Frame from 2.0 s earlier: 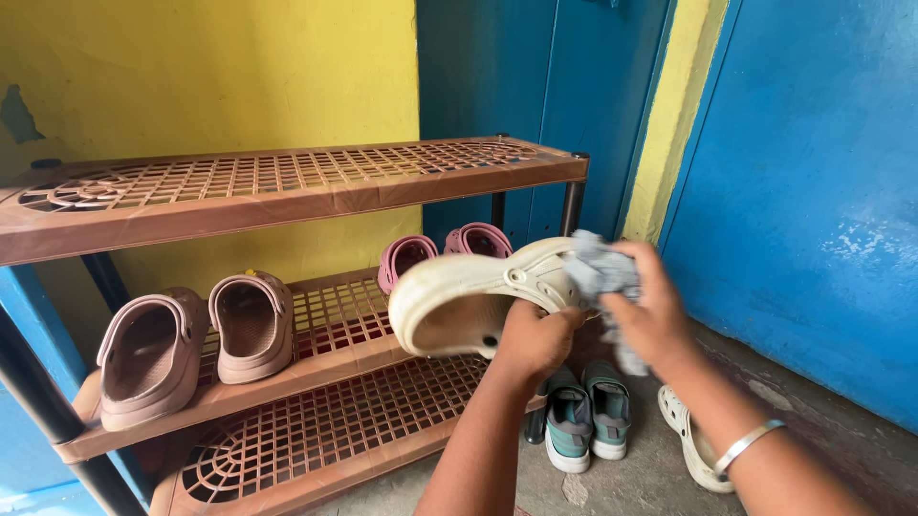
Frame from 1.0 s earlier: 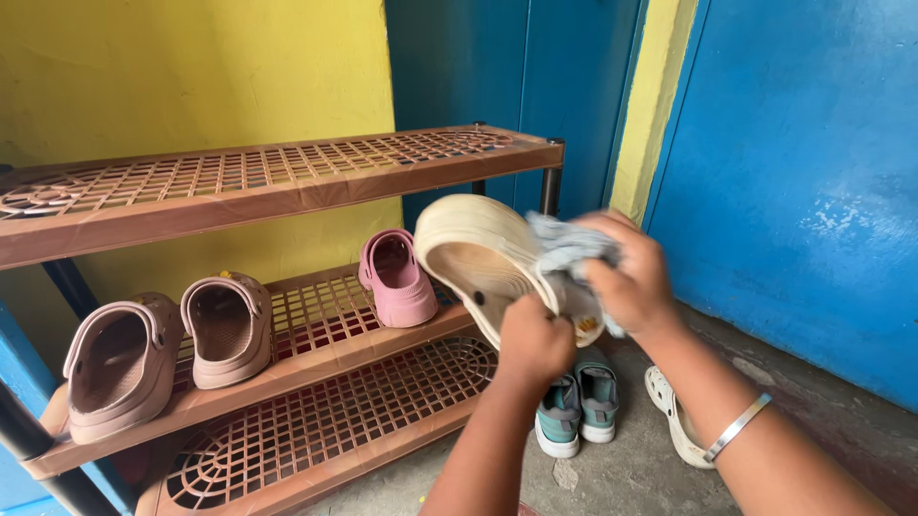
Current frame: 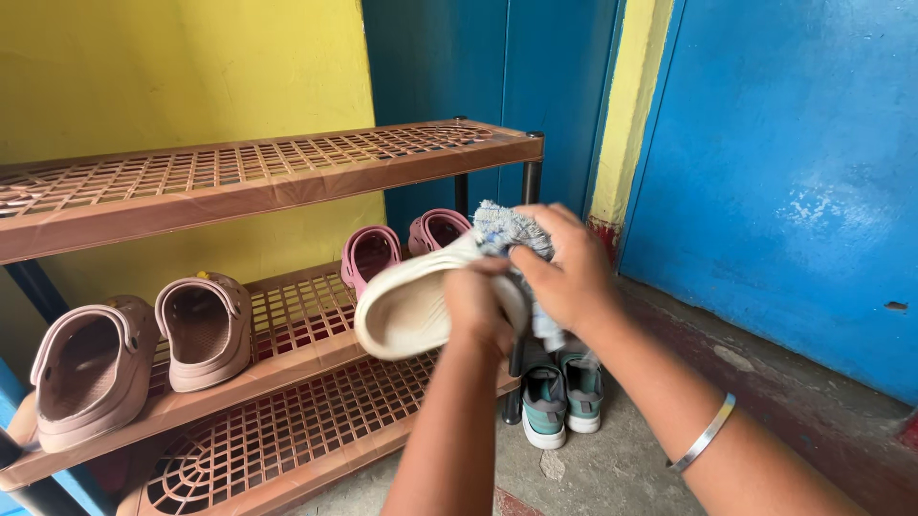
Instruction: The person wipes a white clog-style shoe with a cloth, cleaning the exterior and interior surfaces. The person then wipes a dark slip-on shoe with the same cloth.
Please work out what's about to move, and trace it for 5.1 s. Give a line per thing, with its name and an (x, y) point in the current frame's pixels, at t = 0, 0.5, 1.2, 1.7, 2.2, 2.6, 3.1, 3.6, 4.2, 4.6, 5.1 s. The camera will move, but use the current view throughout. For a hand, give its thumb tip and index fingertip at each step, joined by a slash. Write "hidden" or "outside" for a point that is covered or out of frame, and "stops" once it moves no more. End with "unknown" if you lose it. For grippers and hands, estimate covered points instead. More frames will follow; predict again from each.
white clog with yellow charms: (448, 291) (496, 297) (460, 302) (505, 296) (499, 298) (497, 298) (480, 296) (466, 283) (479, 281) (517, 306) (494, 309)
blue-grey checked cloth: (516, 247) (543, 239) (518, 251) (584, 298) (598, 318) (618, 296) (579, 272) (558, 247) (602, 285) (622, 279) (507, 272)
left hand: (498, 252)/(503, 238) (529, 237)/(573, 236) (476, 249)/(519, 258) (473, 256)/(523, 243) (571, 267)/(565, 303) (552, 260)/(539, 272) (529, 252)/(518, 288) (475, 252)/(493, 269) (504, 256)/(499, 282) (554, 285)/(559, 313) (442, 251)/(490, 244)
right hand: (522, 253)/(518, 219) (537, 225)/(552, 199) (518, 270)/(517, 251) (558, 268)/(574, 236) (585, 270)/(614, 251) (625, 249)/(627, 252) (581, 246)/(598, 223) (550, 279)/(544, 246) (594, 253)/(594, 235) (621, 242)/(632, 222) (512, 308)/(505, 283)

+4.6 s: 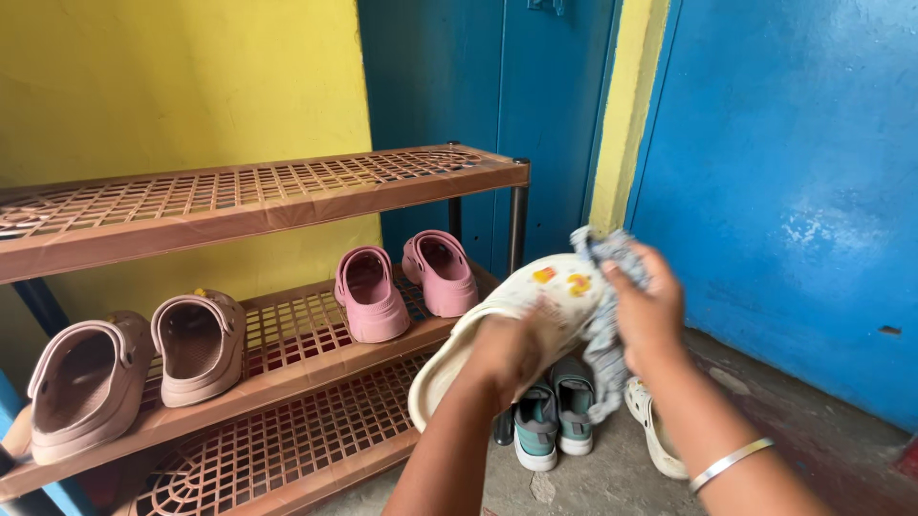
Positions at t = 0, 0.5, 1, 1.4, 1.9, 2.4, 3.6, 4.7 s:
white clog with yellow charms: (505, 327) (482, 329) (470, 345) (506, 351) (445, 325) (496, 330) (528, 350) (503, 315)
blue-grey checked cloth: (607, 301) (493, 293) (517, 278) (601, 250) (491, 320) (529, 287) (551, 303) (604, 361)
left hand: (541, 306)/(546, 333) (432, 272)/(479, 266) (488, 279)/(522, 284) (554, 292)/(570, 329) (410, 279)/(444, 257) (459, 285)/(487, 260) (510, 342)/(501, 304) (481, 311)/(479, 272)
right hand: (604, 265)/(615, 245) (497, 328)/(491, 304) (521, 288)/(515, 283) (590, 250)/(593, 236) (483, 341)/(482, 318) (521, 296)/(514, 276) (577, 344)/(538, 315) (616, 285)/(617, 275)

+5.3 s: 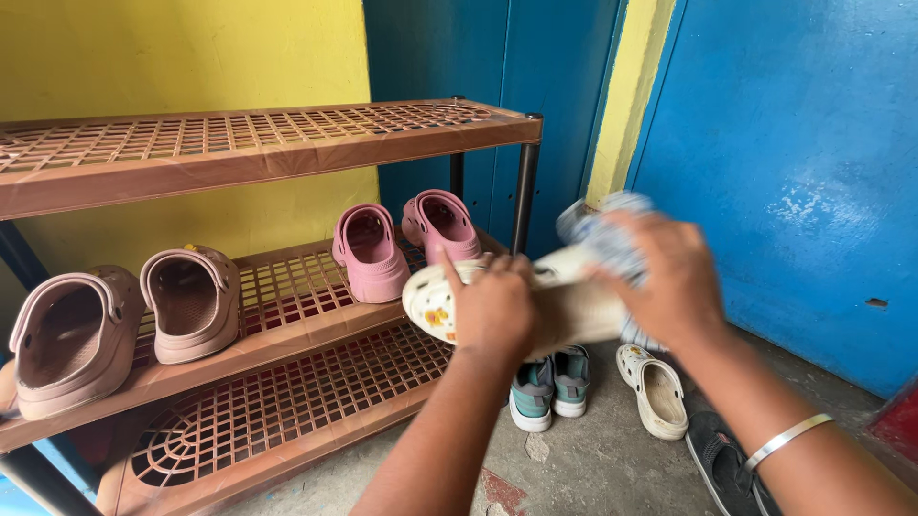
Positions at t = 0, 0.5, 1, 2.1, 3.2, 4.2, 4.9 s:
white clog with yellow charms: (528, 298) (499, 308) (500, 293) (546, 359) (514, 324) (557, 301) (527, 309)
blue-grey checked cloth: (610, 247) (592, 300) (581, 264) (609, 271) (551, 354) (594, 310) (564, 336)
left hand: (516, 285)/(524, 267) (496, 301)/(509, 271) (504, 288)/(514, 257) (523, 317)/(523, 305) (486, 284)/(484, 279) (545, 362)/(511, 273) (530, 328)/(510, 270)
right hand: (590, 271)/(599, 221) (563, 297)/(604, 238) (563, 301)/(580, 247) (614, 243)/(604, 229) (559, 306)/(572, 294) (569, 291)/(594, 253) (580, 273)/(543, 294)

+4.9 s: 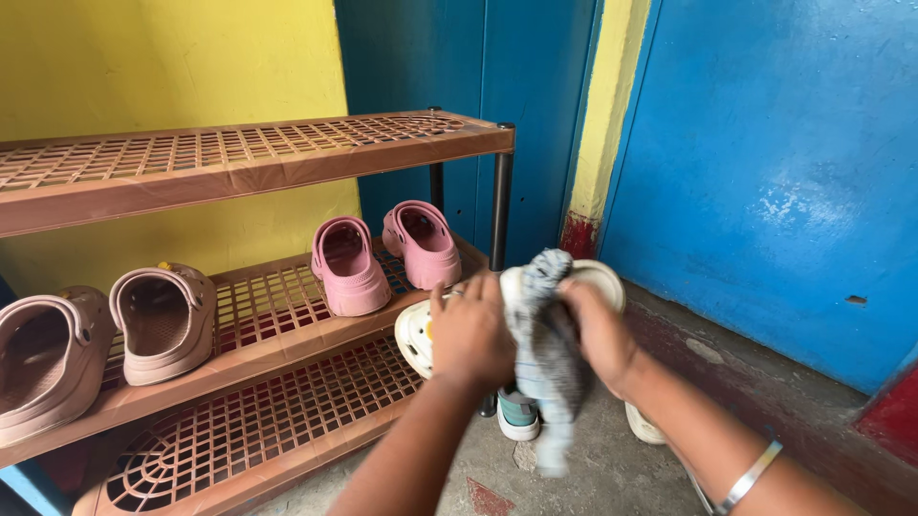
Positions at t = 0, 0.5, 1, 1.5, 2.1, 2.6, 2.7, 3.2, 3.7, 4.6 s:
white clog with yellow charms: (509, 315) (496, 304) (489, 314) (493, 317) (477, 319) (476, 312) (492, 313) (504, 308) (518, 312) (496, 320)
blue-grey checked cloth: (545, 341) (529, 279) (538, 341) (565, 364) (543, 314) (545, 306) (557, 309) (568, 317) (569, 312) (572, 303)
left hand: (512, 334)/(492, 277) (529, 331)/(511, 270) (502, 358)/(475, 280) (510, 372)/(485, 278) (490, 374)/(469, 285) (498, 367)/(479, 277) (512, 363)/(489, 273) (527, 360)/(504, 271) (532, 363)/(509, 270) (519, 367)/(493, 281)
right hand: (558, 278)/(524, 300) (559, 256)/(551, 264) (573, 359)/(533, 317) (591, 352)/(553, 323) (576, 311)/(561, 304) (584, 305)/(566, 295) (576, 300)/(560, 294) (586, 310)/(569, 309) (569, 328)/(554, 315) (611, 302)/(571, 297)

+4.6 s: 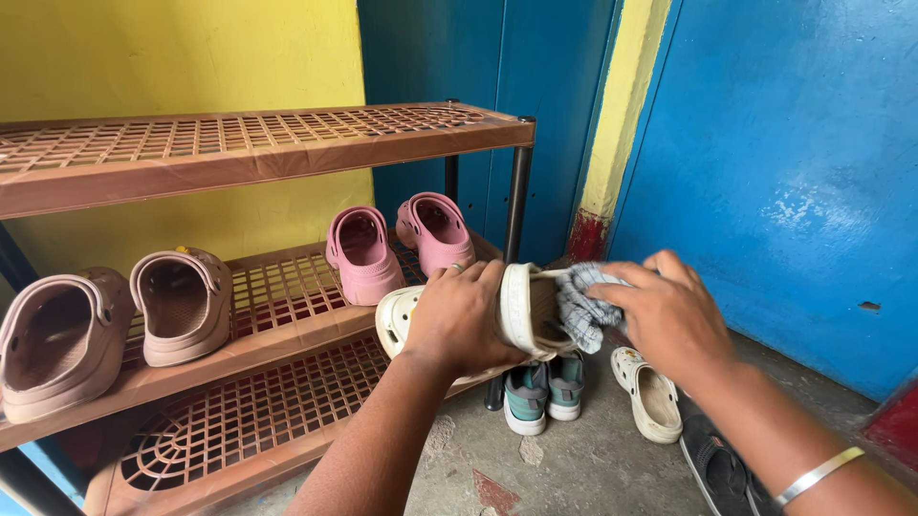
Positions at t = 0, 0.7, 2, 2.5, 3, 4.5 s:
white clog with yellow charms: (509, 315) (512, 315) (537, 401) (522, 364) (479, 328) (482, 317)
blue-grey checked cloth: (585, 301) (606, 329) (582, 309) (585, 312) (565, 317) (527, 264)
left hand: (530, 363)/(507, 276) (528, 342)/(519, 277) (556, 378)/(516, 331) (498, 294)/(487, 318) (534, 260)/(528, 293) (487, 257)/(494, 286)
right hand: (624, 302)/(584, 295) (601, 293)/(575, 301) (585, 321)/(589, 269) (585, 337)/(569, 262) (571, 283)/(574, 248) (557, 291)/(560, 271)

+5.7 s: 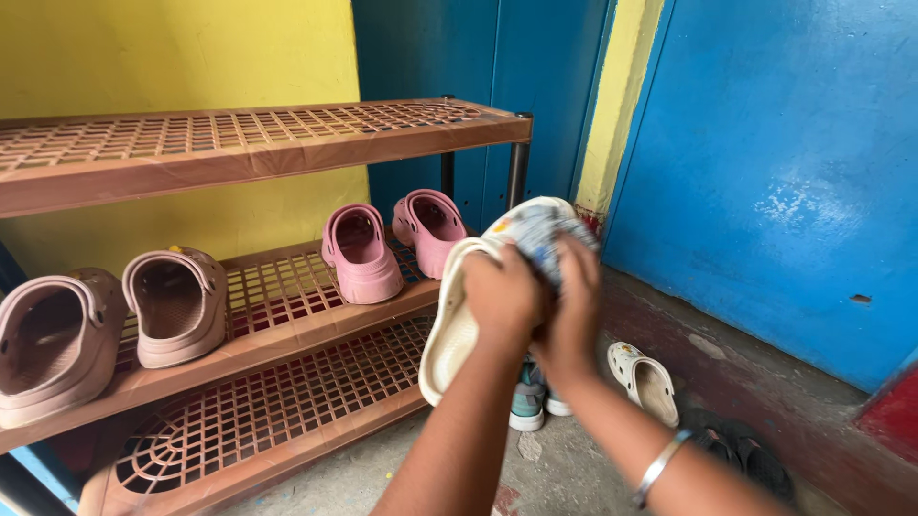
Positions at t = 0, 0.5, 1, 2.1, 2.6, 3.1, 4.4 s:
white clog with yellow charms: (488, 294) (540, 293) (500, 267) (547, 332) (580, 373) (592, 378) (523, 307)
blue-grey checked cloth: (545, 244) (669, 242) (600, 278) (594, 279) (633, 288) (665, 291) (624, 303)
left hand: (515, 241)/(499, 261) (587, 253)/(579, 266) (550, 240)/(537, 274) (551, 247)/(533, 273) (620, 292)/(592, 310) (664, 331)/(628, 342) (486, 309)/(482, 301)
right hand: (574, 249)/(562, 232) (661, 215)/(686, 209) (594, 262)/(605, 230) (584, 280)/(584, 255) (619, 277)/(624, 258) (666, 261)/(656, 251) (598, 283)/(616, 247)

